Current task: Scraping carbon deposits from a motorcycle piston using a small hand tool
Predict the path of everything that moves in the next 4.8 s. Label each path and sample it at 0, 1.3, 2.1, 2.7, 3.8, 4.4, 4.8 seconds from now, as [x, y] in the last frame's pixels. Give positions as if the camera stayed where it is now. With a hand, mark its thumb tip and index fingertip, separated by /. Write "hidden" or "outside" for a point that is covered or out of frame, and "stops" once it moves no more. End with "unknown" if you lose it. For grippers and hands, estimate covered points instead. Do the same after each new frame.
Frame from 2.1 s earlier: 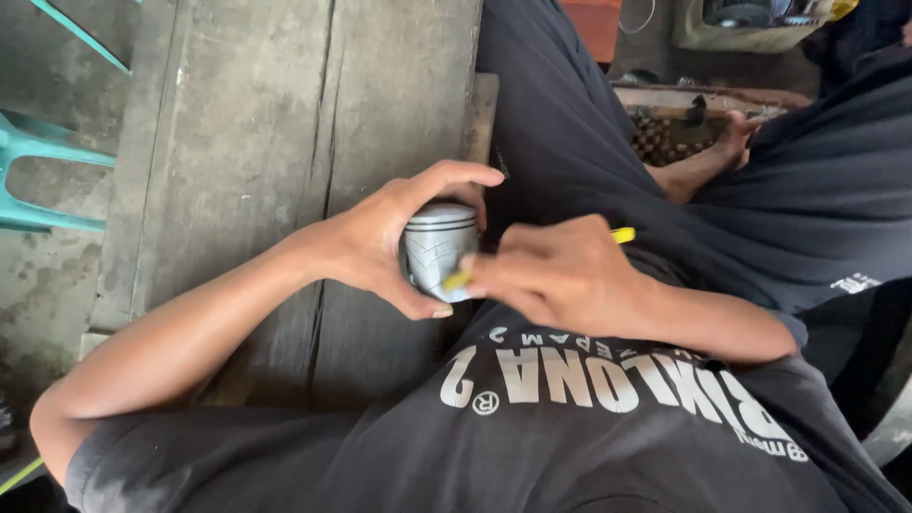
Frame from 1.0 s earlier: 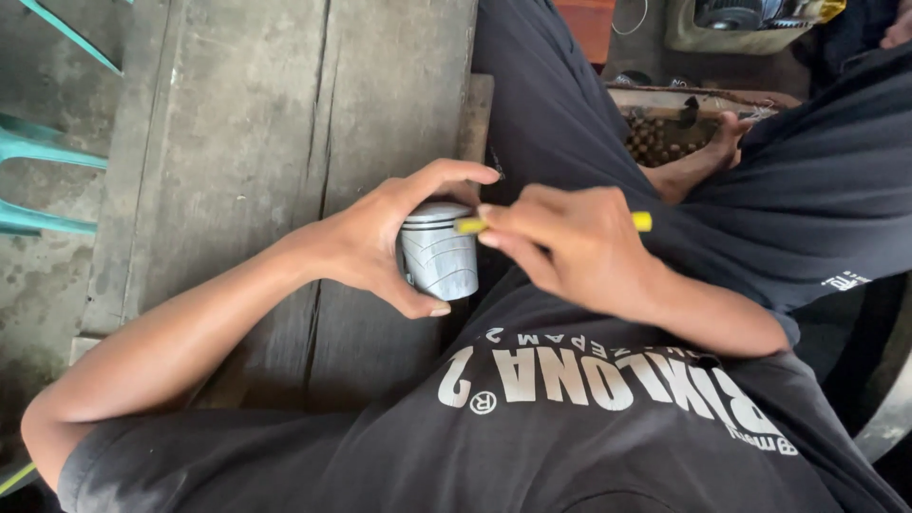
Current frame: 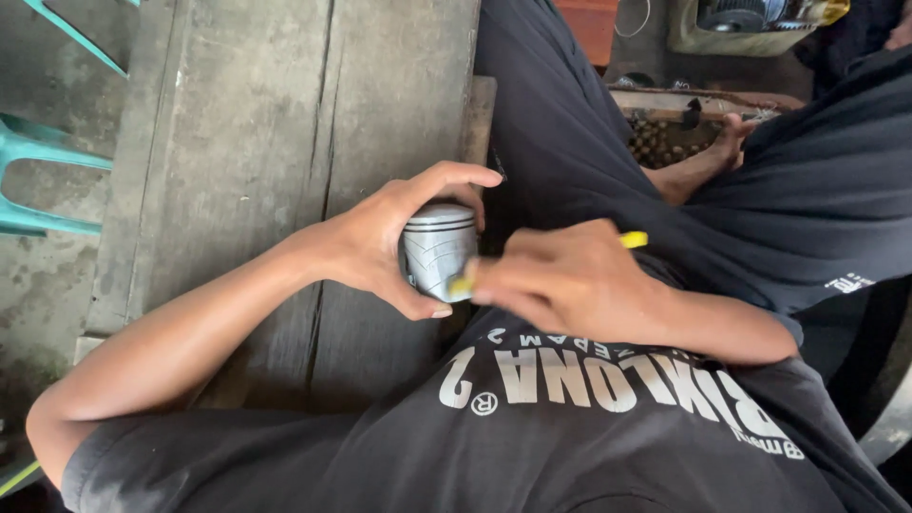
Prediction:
silver motorcycle piston: [440, 252] [437, 250] [422, 249] [448, 245] stops
small yellow scraping tool: [547, 262] [533, 253] [521, 249] [534, 261] [533, 269] [532, 270] [545, 227]
left hand: [429, 314]/[494, 182] [431, 309]/[483, 202] [424, 313]/[458, 224] [438, 303]/[494, 208] stops
right hand: [490, 288]/[481, 285] [488, 272]/[476, 271] [484, 268]/[479, 255] [491, 283]/[476, 271] [488, 290]/[473, 293] [487, 290]/[474, 287] [492, 244]/[493, 238]

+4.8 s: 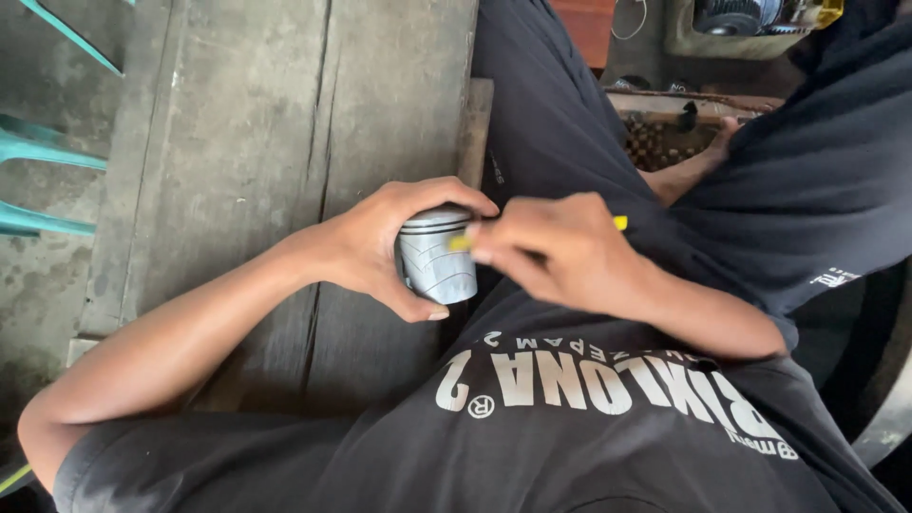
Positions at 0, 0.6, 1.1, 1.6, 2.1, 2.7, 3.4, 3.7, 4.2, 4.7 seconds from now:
small yellow scraping tool: [537, 234] [539, 228] [528, 260] [532, 260] [536, 223] [540, 226] [527, 257] [527, 267] [528, 255] [536, 230]
right hand: [485, 251]/[486, 245] [486, 244]/[485, 232] [479, 281]/[468, 275] [487, 280]/[470, 275] [487, 240]/[487, 227] [490, 243]/[489, 229] [481, 275]/[461, 271] [478, 295]/[471, 287] [483, 281]/[480, 277] [484, 247]/[478, 232]

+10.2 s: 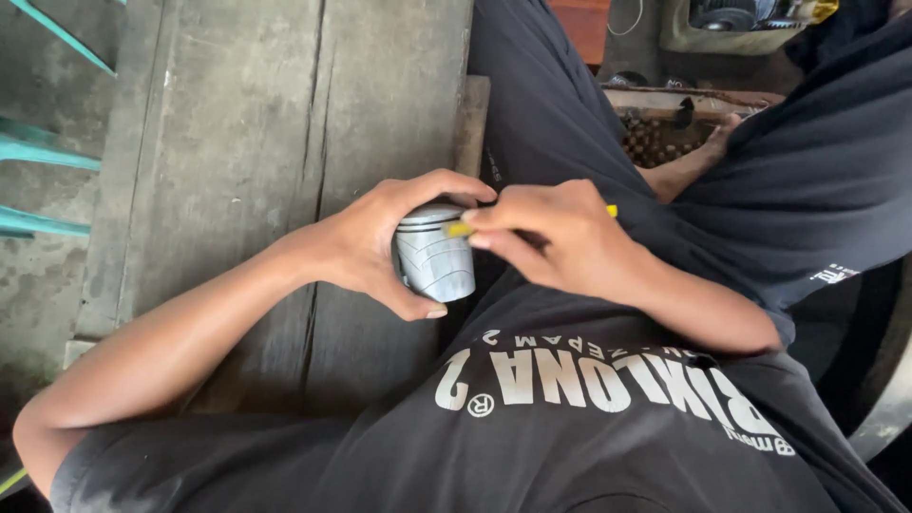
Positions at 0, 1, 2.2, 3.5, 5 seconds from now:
small yellow scraping tool: [530, 221] [529, 250] [525, 260] [532, 229] [537, 219]
right hand: [482, 241]/[476, 222] [483, 279]/[468, 268] [474, 287]/[469, 281] [482, 252]/[474, 239] [484, 235]/[484, 223]

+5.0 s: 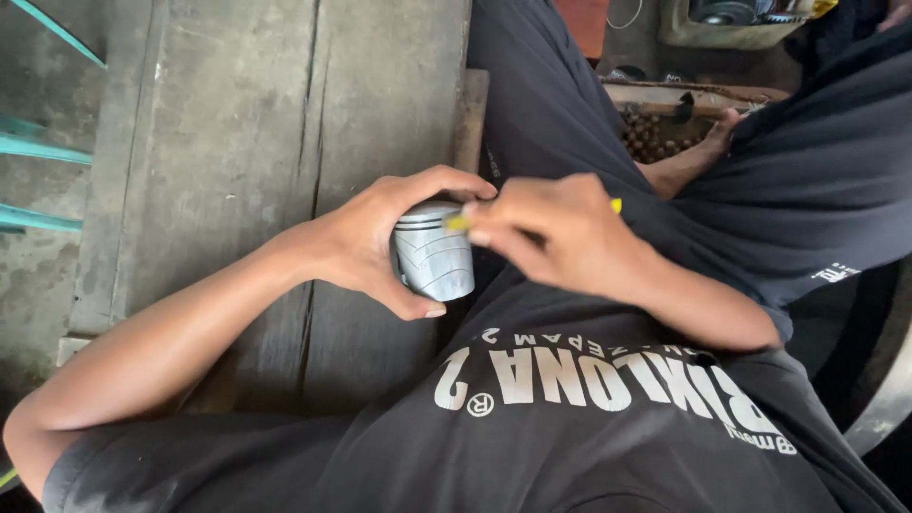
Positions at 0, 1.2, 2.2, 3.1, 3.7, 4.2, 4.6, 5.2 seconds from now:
small yellow scraping tool: [532, 215] [516, 291] [514, 237] [527, 244] [527, 232] [533, 222] [530, 230] [524, 233]
left hand: [424, 309]/[484, 198] [424, 323]/[483, 206] [423, 315]/[479, 210] [427, 315]/[483, 210] [422, 315]/[477, 222] [418, 312]/[479, 215] [413, 315]/[469, 221] [415, 316]/[463, 215]
right hand: [479, 231]/[478, 219] [479, 322]/[457, 318] [473, 249]/[458, 237] [480, 265]/[469, 248] [478, 244]/[466, 229] [481, 234]/[475, 223] [479, 254]/[468, 237] [473, 253]/[467, 242]

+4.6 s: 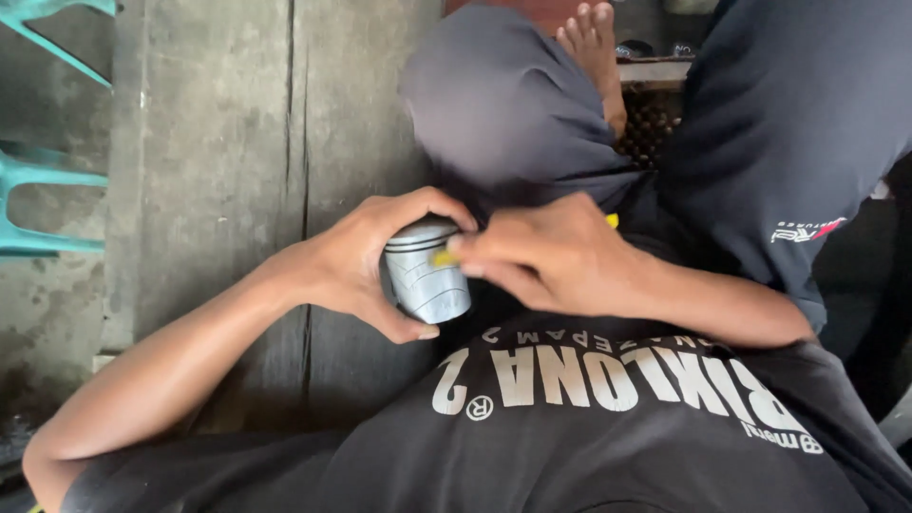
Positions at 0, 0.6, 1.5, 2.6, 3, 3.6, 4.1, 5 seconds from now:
small yellow scraping tool: [524, 239] [519, 242] [526, 231] [521, 237] [515, 268] [513, 267] [516, 263] [512, 272]
right hand: [477, 267]/[461, 253] [472, 266]/[461, 257] [476, 249]/[472, 241] [475, 258]/[465, 245] [476, 289]/[455, 284] [472, 286]/[449, 279] [476, 279]/[450, 282] [473, 292]/[455, 290]

